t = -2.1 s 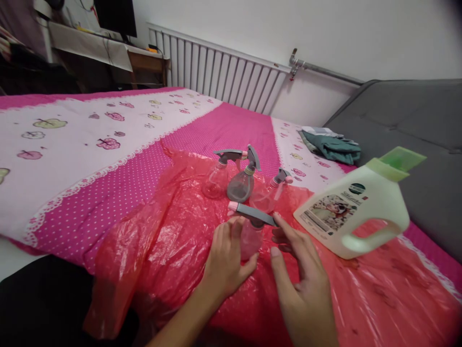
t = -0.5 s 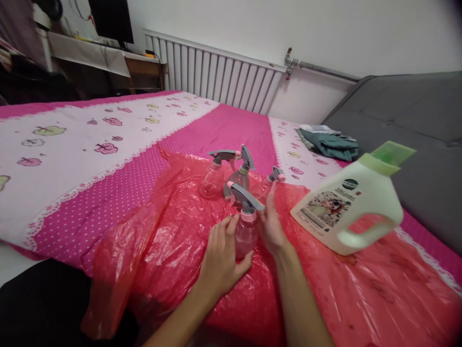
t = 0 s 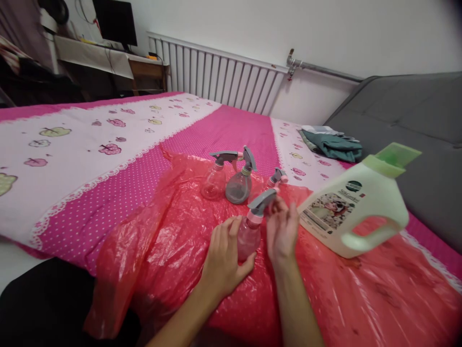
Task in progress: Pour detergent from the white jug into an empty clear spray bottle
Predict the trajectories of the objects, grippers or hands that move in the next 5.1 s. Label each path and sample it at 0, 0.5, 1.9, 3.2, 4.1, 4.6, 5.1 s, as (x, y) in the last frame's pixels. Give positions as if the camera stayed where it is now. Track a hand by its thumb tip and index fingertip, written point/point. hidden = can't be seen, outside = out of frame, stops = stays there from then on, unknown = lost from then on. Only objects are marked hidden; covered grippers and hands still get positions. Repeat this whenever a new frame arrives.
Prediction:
clear pink spray bottle body: (248, 240) (247, 240) (248, 242) (241, 236) (244, 234) (249, 245) (242, 257)
grey and pink trigger spray head: (261, 202) (247, 220) (253, 201) (240, 194) (242, 197) (241, 209) (230, 215)
left hand: (247, 249)/(242, 217) (243, 255)/(243, 224) (251, 251)/(242, 218) (244, 241)/(234, 212) (229, 235)/(236, 218) (227, 243)/(240, 228) (227, 237)/(235, 227)
right hand: (294, 200)/(265, 195) (241, 265)/(234, 245) (271, 245)/(261, 241) (251, 269)/(267, 240) (238, 243)/(264, 222) (240, 254)/(269, 225) (232, 261)/(255, 236)

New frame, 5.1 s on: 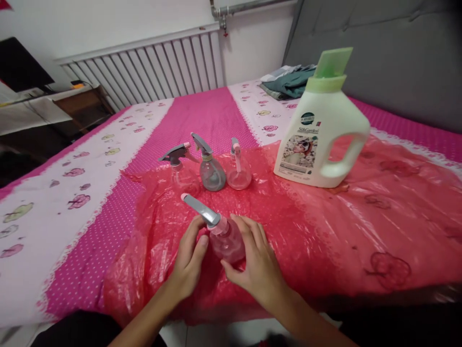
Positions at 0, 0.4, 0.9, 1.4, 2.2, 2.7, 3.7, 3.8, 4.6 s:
clear pink spray bottle body: (227, 242) (230, 247) (233, 248) (236, 247) (239, 259) (237, 251) (236, 256) (237, 258) (236, 240)
grey and pink trigger spray head: (202, 211) (211, 210) (220, 218) (222, 215) (225, 222) (216, 220) (228, 221) (231, 219) (227, 224)
left hand: (204, 233)/(214, 219) (217, 225)/(236, 214) (223, 239)/(240, 224) (223, 237)/(240, 221) (234, 248)/(244, 226) (232, 245)/(235, 218) (236, 235)/(243, 224) (236, 234)/(243, 225) (238, 236)/(234, 213)
right hand: (221, 250)/(232, 218) (219, 253)/(235, 219) (221, 256)/(236, 224) (223, 254)/(237, 222) (223, 258)/(234, 230) (227, 255)/(239, 224) stops

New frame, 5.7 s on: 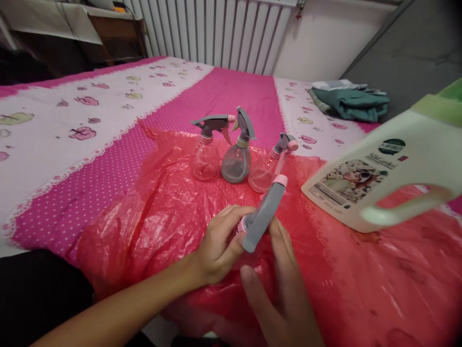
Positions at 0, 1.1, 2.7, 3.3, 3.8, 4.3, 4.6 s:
grey and pink trigger spray head: (263, 214) (274, 229) (275, 220) (275, 243) (293, 262) (298, 258) (291, 262)
left hand: (253, 239)/(262, 217) (254, 256)/(263, 219) (254, 244)/(259, 226) (251, 245)/(262, 229) (278, 273)/(269, 245) (279, 270)/(267, 248) (272, 266)/(275, 240)
right hand: (238, 270)/(271, 219) (252, 264)/(255, 228) (283, 255)/(292, 224) (271, 263)/(263, 249) (274, 262)/(271, 234) (276, 258)/(267, 229) (272, 264)/(265, 230)

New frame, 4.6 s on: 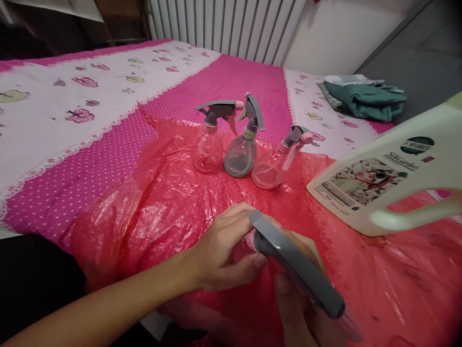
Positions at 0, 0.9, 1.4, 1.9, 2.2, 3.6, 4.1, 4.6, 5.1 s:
clear pink spray bottle body: (243, 250) (247, 243) (248, 243) (253, 248) (256, 250) (234, 264) (236, 262) (235, 269) (237, 268)
grey and pink trigger spray head: (299, 266) (303, 258) (307, 260) (319, 273) (322, 280) hidden (324, 238) (311, 240) (315, 238)
left hand: (278, 270)/(280, 240) (280, 261)/(269, 225) (282, 265)/(269, 231) (290, 272)/(279, 239) (296, 275)/(284, 249) (243, 221)/(269, 223) (244, 215)/(273, 217) (265, 232)/(270, 228) (271, 242)/(271, 232)
right hand: (277, 266)/(270, 229) (265, 266)/(269, 223) (281, 265)/(277, 221) (279, 259)/(277, 228) (287, 256)/(284, 236) unknown

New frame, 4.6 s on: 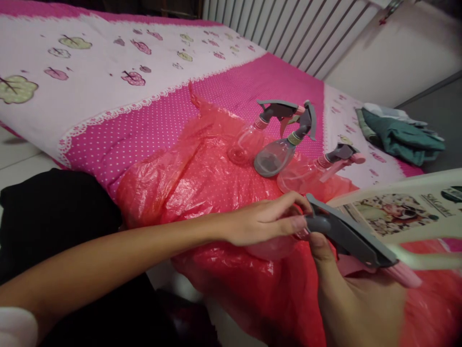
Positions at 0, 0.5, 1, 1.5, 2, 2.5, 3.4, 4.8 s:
grey and pink trigger spray head: (354, 239) (353, 240) (355, 241) (350, 239) (348, 240) (345, 241) (313, 225) (318, 210)
left hand: (317, 221)/(311, 221) (319, 231)/(311, 225) (317, 220)/(321, 220) (314, 222)/(318, 229) (315, 222)/(313, 216) (312, 218)/(308, 207) (328, 226)/(329, 224) (311, 221)/(322, 229)
right hand: (313, 226)/(316, 227) (308, 230)/(314, 237) (304, 234)/(312, 236) (299, 230)/(312, 236) unknown

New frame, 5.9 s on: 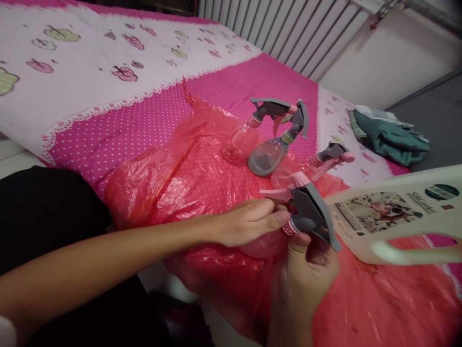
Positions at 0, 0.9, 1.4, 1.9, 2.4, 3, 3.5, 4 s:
grey and pink trigger spray head: (310, 211) (317, 212) (316, 213) (318, 214) (319, 214) (321, 218) (318, 211) (320, 214)
left hand: (299, 213)/(282, 229) (296, 220)/(312, 209) (300, 219)/(308, 214) (302, 221)/(302, 215) (303, 219)/(303, 218) (296, 221)/(304, 222) (297, 213)/(298, 208) (294, 215)/(300, 216)
right hand: (296, 225)/(292, 220) (281, 217)/(304, 223) (292, 224)/(299, 228) (285, 224)/(309, 243) (285, 224)/(309, 216) (278, 218)/(301, 224) (288, 229)/(283, 217) (280, 218)/(287, 219)

